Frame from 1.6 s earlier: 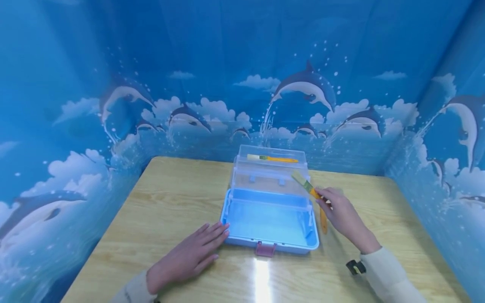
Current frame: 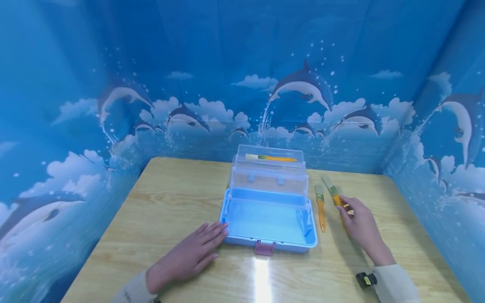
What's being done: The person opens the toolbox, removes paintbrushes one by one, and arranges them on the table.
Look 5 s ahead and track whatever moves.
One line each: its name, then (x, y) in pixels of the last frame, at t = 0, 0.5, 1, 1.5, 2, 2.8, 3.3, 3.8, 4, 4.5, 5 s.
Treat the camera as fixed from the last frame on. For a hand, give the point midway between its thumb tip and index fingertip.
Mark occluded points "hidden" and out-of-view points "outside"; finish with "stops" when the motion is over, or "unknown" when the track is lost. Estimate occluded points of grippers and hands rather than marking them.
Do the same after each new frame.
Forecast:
paintbrush with orange handle: (336, 199) (346, 200) (355, 204) (359, 208) stops
right hand: (338, 203) (348, 204) (356, 209) (361, 215) (363, 215) (360, 213) (361, 215) stops

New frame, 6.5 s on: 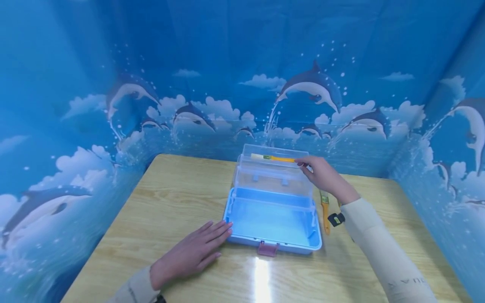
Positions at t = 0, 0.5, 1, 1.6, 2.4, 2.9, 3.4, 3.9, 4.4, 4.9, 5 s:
paintbrush with orange handle: (276, 158) (276, 158) (275, 158) (275, 157) (277, 155) (278, 153) (280, 152) (282, 153) (287, 153) (293, 155) (295, 156)
right hand: (297, 166) (285, 158) (280, 159) (278, 160) (278, 158) (279, 156) (282, 156) (284, 156) (289, 156) (296, 159) (297, 159)

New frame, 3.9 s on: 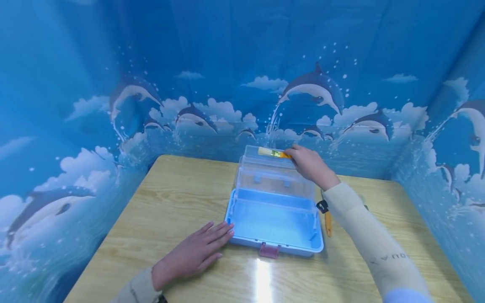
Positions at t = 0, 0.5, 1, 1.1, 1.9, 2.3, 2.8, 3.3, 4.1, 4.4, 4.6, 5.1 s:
paintbrush with orange handle: (283, 155) (288, 155) (295, 157) (297, 157) (301, 164) (301, 167) (306, 168) (313, 171) (325, 181) (327, 182) (329, 185) (335, 188)
right hand: (285, 158) (291, 158) (298, 160) (299, 161) (304, 167) (305, 170) (309, 172) (317, 175) (329, 184) (331, 187) (333, 189) (339, 192)

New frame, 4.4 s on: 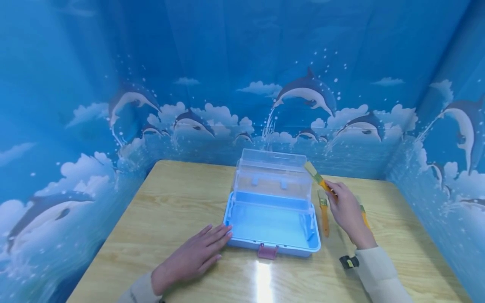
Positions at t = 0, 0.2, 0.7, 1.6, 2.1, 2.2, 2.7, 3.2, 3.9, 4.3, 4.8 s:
paintbrush with orange handle: (322, 183) (324, 185) (330, 188) (347, 195) (355, 200) (358, 203) (368, 208) (372, 209) (378, 213) (379, 215) (382, 216)
right hand: (326, 187) (328, 189) (334, 192) (350, 200) (358, 206) (361, 207) (369, 213) (375, 215) (381, 220) (382, 222) (387, 223)

